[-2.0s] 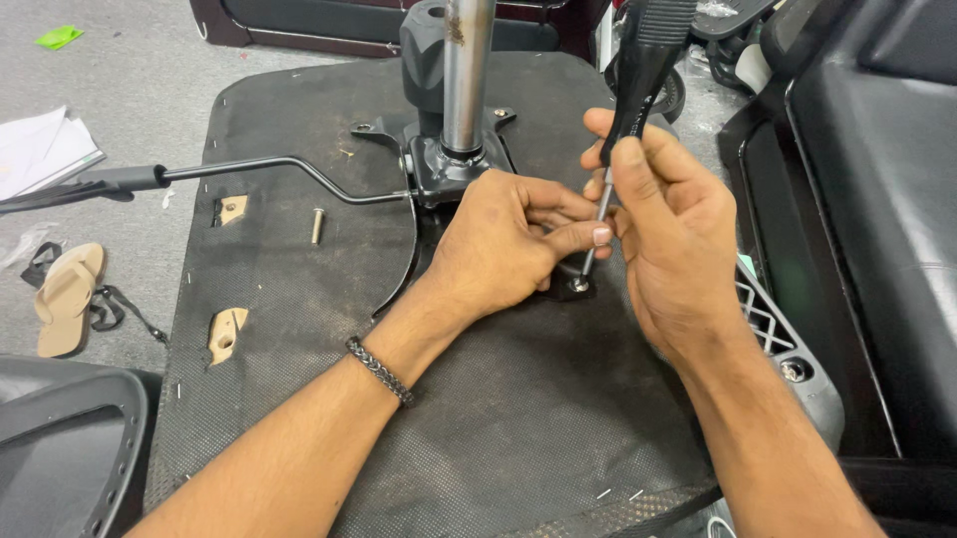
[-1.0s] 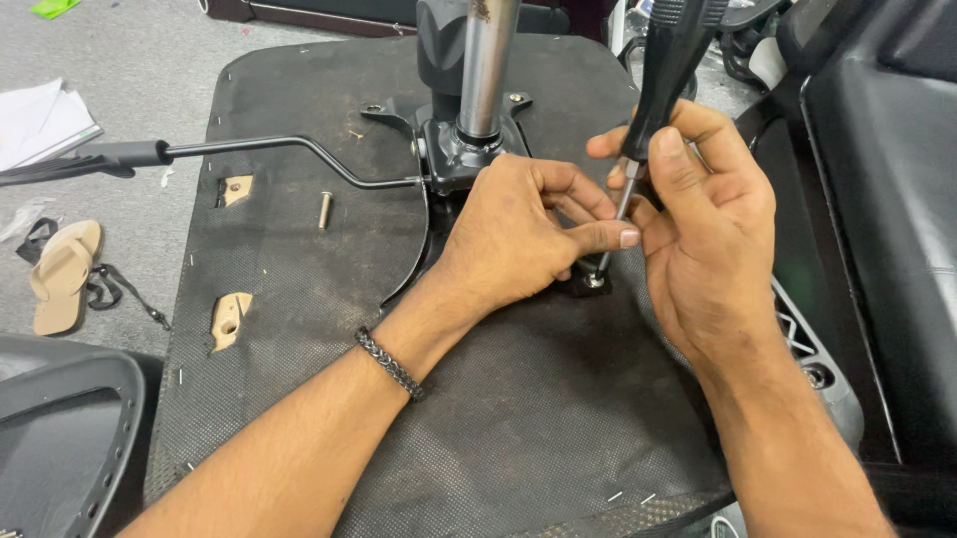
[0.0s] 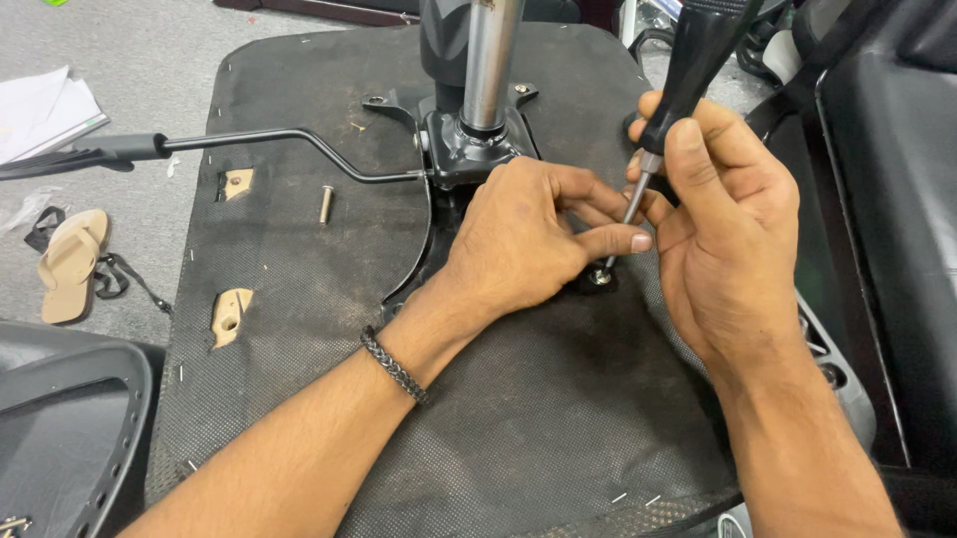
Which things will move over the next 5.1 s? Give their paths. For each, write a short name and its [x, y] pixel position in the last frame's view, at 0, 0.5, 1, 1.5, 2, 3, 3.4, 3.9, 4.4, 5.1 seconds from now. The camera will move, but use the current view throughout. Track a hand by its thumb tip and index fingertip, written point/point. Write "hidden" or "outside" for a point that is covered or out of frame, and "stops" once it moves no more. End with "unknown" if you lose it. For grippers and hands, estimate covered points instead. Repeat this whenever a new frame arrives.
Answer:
left hand: [650, 243]/[630, 216] [638, 243]/[619, 223] [632, 237]/[615, 227] [635, 242]/[615, 224] [640, 239]/[627, 220] [635, 235]/[619, 221] [644, 238]/[614, 228] [639, 242]/[617, 223] [639, 247]/[616, 229] [643, 253]/[610, 235]
right hand: [690, 128]/[653, 107] [655, 136]/[650, 114] [661, 138]/[631, 104] [692, 137]/[633, 120] [695, 142]/[640, 127] [680, 134]/[639, 123] [672, 142]/[652, 116] [676, 141]/[641, 113] [675, 142]/[631, 122] [702, 141]/[629, 128]

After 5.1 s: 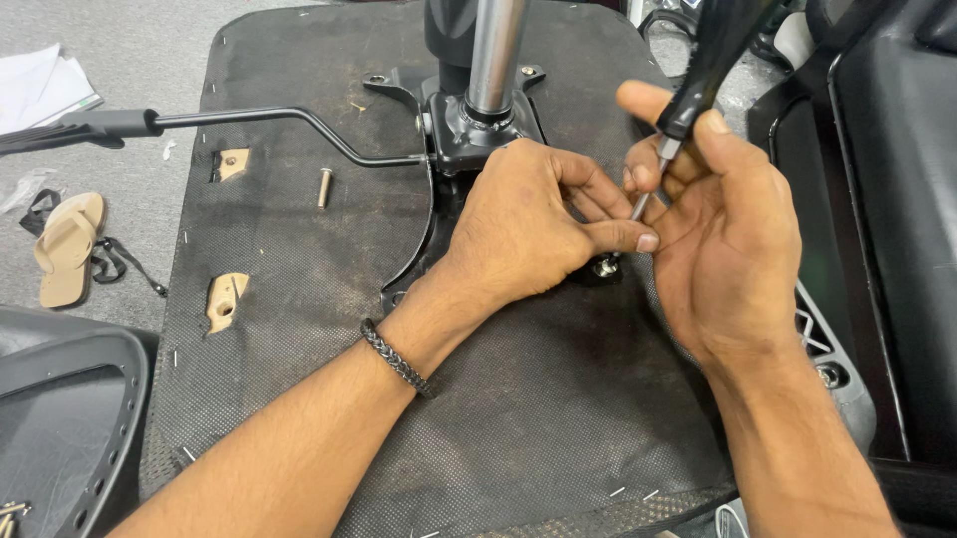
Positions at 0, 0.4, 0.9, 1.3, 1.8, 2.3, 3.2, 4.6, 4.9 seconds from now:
right hand: [724, 123]/[643, 109] [720, 116]/[667, 122] [705, 117]/[659, 99] [712, 114]/[667, 109] [707, 120]/[674, 112] [710, 114]/[667, 123] [716, 114]/[665, 102] [722, 123]/[648, 112] [721, 111]/[664, 93]

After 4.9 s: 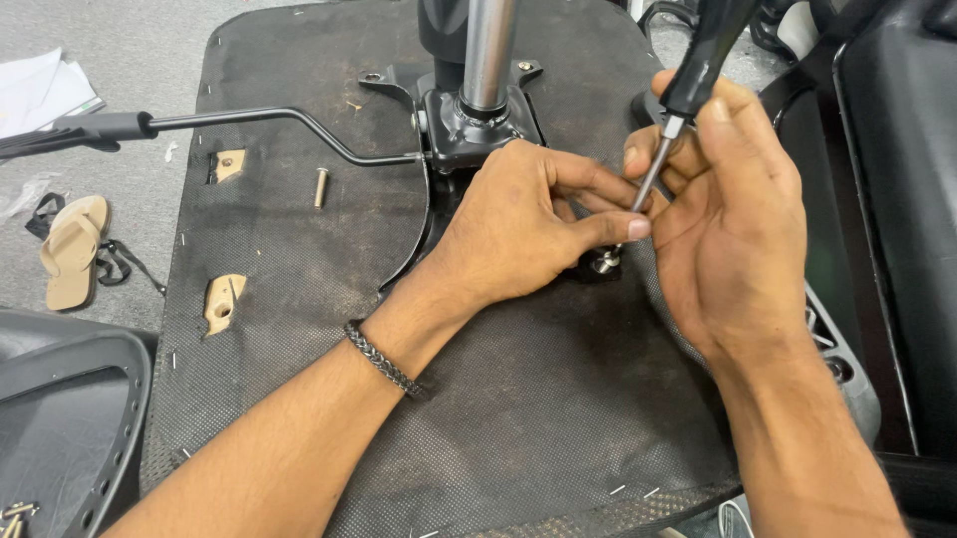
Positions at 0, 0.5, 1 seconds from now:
left hand: [643, 231]/[633, 212] [646, 238]/[612, 218] [649, 234]/[631, 209]

